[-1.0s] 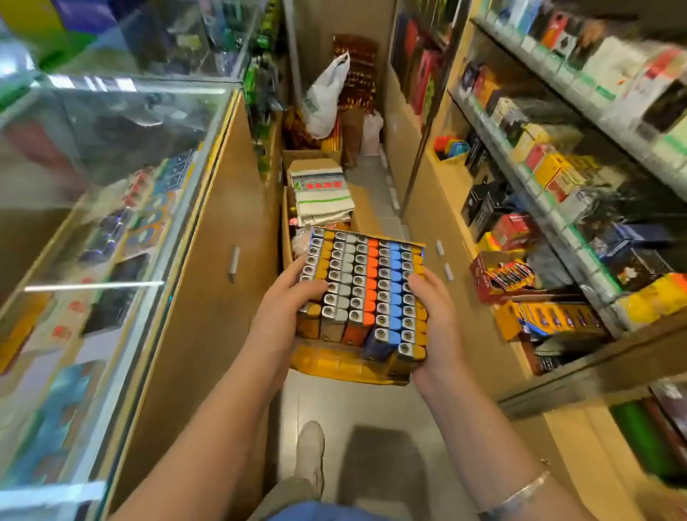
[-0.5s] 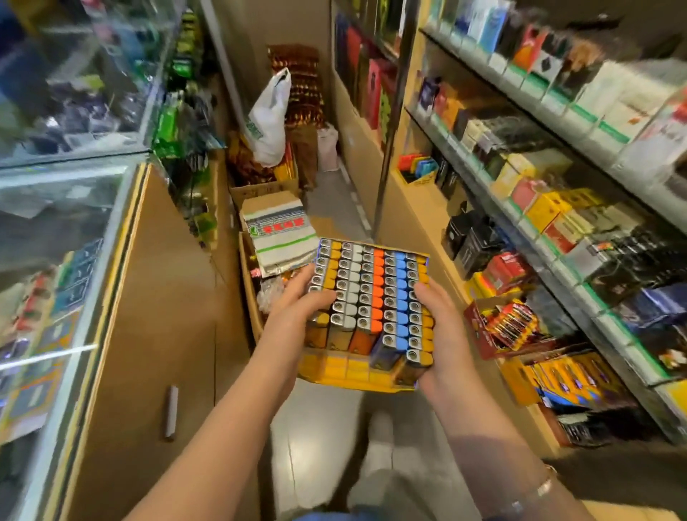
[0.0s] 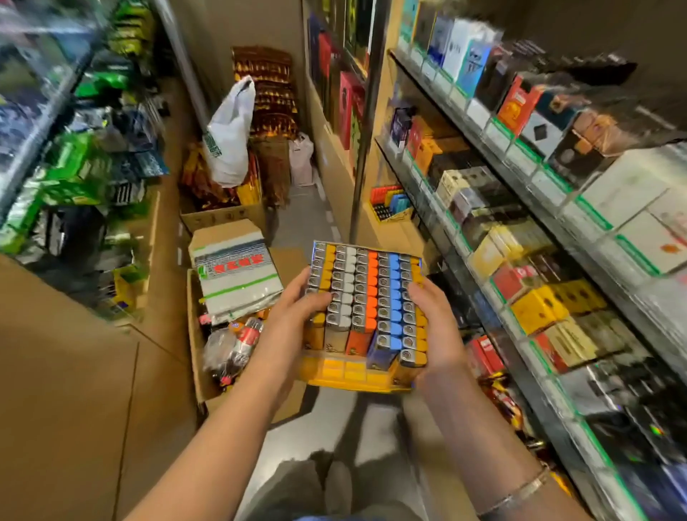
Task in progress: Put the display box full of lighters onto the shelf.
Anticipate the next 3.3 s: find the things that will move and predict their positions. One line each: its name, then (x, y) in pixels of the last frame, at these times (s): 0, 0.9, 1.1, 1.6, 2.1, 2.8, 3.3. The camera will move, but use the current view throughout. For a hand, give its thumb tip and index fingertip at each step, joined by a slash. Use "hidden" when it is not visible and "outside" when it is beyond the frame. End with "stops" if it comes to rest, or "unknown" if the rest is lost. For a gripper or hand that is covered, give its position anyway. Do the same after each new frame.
yellow display box full of lighters: (363, 314) (359, 217) (370, 225) (392, 245) (393, 249) (400, 235) (407, 231)
left hand: (332, 296)/(326, 264) (346, 203)/(348, 200) (359, 212)/(359, 208) (384, 235)/(386, 226) (364, 228)/(366, 240) (372, 246)/(376, 236) (380, 241)/(383, 231)
right hand: (405, 286)/(404, 274) (381, 203)/(382, 204) (391, 213)/(382, 217) (405, 245)/(402, 244) (409, 241)/(412, 248) (381, 257)/(408, 245) (393, 255)/(422, 246)

